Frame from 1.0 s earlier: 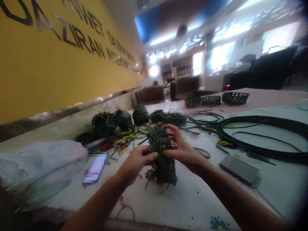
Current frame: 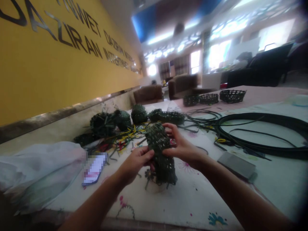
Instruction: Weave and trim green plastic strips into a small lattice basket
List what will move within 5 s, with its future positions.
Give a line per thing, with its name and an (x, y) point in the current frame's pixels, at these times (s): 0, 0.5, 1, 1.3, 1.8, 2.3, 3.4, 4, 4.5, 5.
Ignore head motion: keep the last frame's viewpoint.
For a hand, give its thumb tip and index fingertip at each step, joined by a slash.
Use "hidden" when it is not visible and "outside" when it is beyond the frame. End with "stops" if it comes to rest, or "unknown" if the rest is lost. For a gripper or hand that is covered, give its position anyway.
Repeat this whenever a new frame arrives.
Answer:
green woven lattice basket: (161, 155) (161, 152) (143, 143) (145, 142) (140, 143) (137, 143) (139, 144) stops
large black-handled scissors: (197, 149) (197, 149) (186, 149) (187, 147) (187, 145) (169, 141) (163, 143) (163, 143) (161, 141) (164, 139)
left hand: (159, 152)/(158, 156) (159, 151)/(156, 154) (141, 138)/(137, 143) (142, 137)/(139, 142) (135, 140)/(133, 145) (132, 139)/(130, 145) (135, 140)/(134, 146) (136, 141)/(134, 147) stops
right hand: (164, 152)/(162, 127) (162, 148)/(162, 125) (193, 151)/(184, 147) (194, 148)/(188, 144) (192, 147)/(190, 145) (168, 147)/(162, 129) (172, 146)/(157, 135) (171, 143)/(158, 135) (169, 141)/(156, 135) (172, 139)/(160, 133)

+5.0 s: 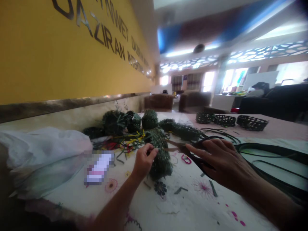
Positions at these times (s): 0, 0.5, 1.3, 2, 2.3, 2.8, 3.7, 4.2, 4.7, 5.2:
green woven lattice basket: (161, 154) (159, 153) (158, 154) (158, 155) (158, 155) (159, 155) (160, 153) (157, 152) (159, 153) (171, 163)
large black-handled scissors: (189, 153) (186, 155) (182, 163) (183, 164) (183, 163) (183, 161) (186, 160) (189, 155) (192, 164) (210, 168)
left hand: (157, 149)/(152, 155) (156, 148)/(152, 154) (155, 146)/(152, 154) (157, 147)/(152, 153) (158, 148)/(154, 153) (158, 150)/(155, 152) (159, 150)/(156, 152) (154, 146)/(148, 152) (156, 147)/(151, 154) (165, 159)/(161, 165)
right hand: (200, 156)/(187, 146) (195, 158)/(184, 146) (184, 166)/(181, 151) (186, 167)/(182, 153) (187, 167)/(183, 153) (190, 168)/(184, 153) (195, 166)/(187, 151) (199, 161)/(189, 148) (198, 169)/(192, 163) (185, 161)/(182, 135)

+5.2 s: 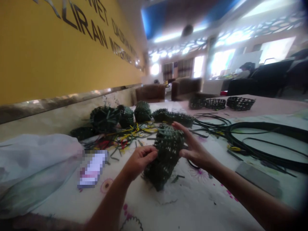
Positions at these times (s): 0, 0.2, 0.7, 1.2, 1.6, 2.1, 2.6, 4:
green woven lattice basket: (165, 156) (163, 157) (167, 159) (171, 160) (172, 159) (174, 159) (174, 160) (167, 150)
left hand: (158, 152)/(154, 159) (158, 153)/(155, 158) (164, 156)/(157, 163) (173, 158)/(171, 158) (173, 157)/(163, 162) (178, 158)/(163, 163) (175, 160)/(166, 166) (156, 154)/(157, 158)
right hand: (179, 152)/(174, 125) (169, 143)/(168, 128) (173, 142)/(173, 130) (175, 142)/(175, 133) (175, 141)/(176, 132) (177, 141)/(178, 133) (177, 142)/(178, 133) (181, 138)/(179, 136)

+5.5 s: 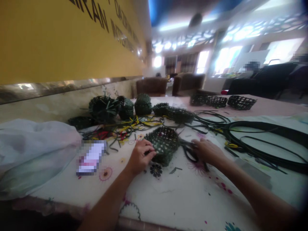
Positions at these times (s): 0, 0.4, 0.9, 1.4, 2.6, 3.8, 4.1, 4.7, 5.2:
green woven lattice basket: (163, 145) (165, 145) (163, 146) (162, 144) (147, 138) (157, 140) (157, 140) (158, 138) (159, 137)
large black-handled scissors: (189, 147) (188, 148) (189, 149) (191, 146) (185, 154) (176, 159) (174, 158) (173, 154) (177, 153)
left hand: (156, 152)/(155, 154) (156, 152)/(157, 154) (155, 159)/(154, 156) (160, 160)/(154, 155) (149, 147)/(142, 147) (155, 151)/(144, 144) (154, 150)/(143, 143) (153, 151)/(146, 146) (148, 150)/(150, 144)
right hand: (195, 148)/(192, 145) (189, 148)/(187, 144) (197, 155)/(189, 145) (200, 153)/(194, 147) (189, 171)/(177, 146) (182, 161)/(176, 155) (180, 161)/(174, 155) (183, 160)/(177, 152) (182, 155)/(177, 147)

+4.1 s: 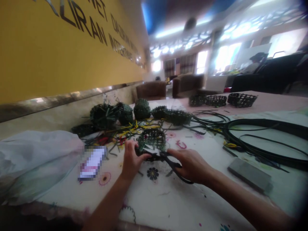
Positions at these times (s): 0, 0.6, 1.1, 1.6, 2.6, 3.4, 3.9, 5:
green woven lattice basket: (152, 143) (153, 141) (154, 140) (154, 140) (154, 140) (156, 140) (162, 141) (163, 140)
large black-handled scissors: (169, 160) (168, 157) (172, 155) (171, 154) (172, 152) (169, 161) (168, 161) (167, 161)
left hand: (149, 153)/(138, 147) (148, 154)/(141, 150) (143, 153)/(145, 147) (146, 151)/(145, 153) (146, 151)/(145, 154) (144, 150)/(143, 153) (152, 156)/(150, 159) (150, 156)/(148, 159)
right hand: (174, 163)/(168, 157) (177, 161)/(171, 154) (177, 157)/(171, 149) (177, 157)/(174, 152) (175, 158)/(174, 157) (168, 168)/(171, 169) (165, 168)/(169, 169) (161, 166)/(174, 171)

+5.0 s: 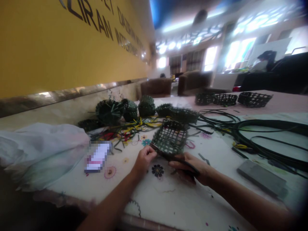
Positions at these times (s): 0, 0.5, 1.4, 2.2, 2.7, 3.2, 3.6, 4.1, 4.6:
green woven lattice basket: (170, 138) (169, 139) (170, 140) (157, 136) (155, 136) (149, 133) (147, 133) (146, 134) (151, 135)
large black-handled scissors: (174, 158) (175, 158) (197, 129) (196, 140) (194, 139) (189, 144) (186, 148) (180, 152) (176, 152)
left hand: (156, 153)/(153, 156) (158, 153)/(154, 156) (155, 147)/(155, 140) (161, 142)/(160, 141) (164, 133)/(164, 136) (157, 132)/(159, 138) (152, 132)/(154, 137) (154, 134)/(156, 139) (160, 138)/(162, 144)
right hand: (168, 164)/(181, 169) (173, 162)/(179, 169) (196, 138)/(192, 137) (189, 144)/(187, 138) (191, 143)/(195, 148) (186, 147)/(191, 152) (186, 151)/(187, 156) (183, 151)/(183, 162) (180, 145)/(174, 157)

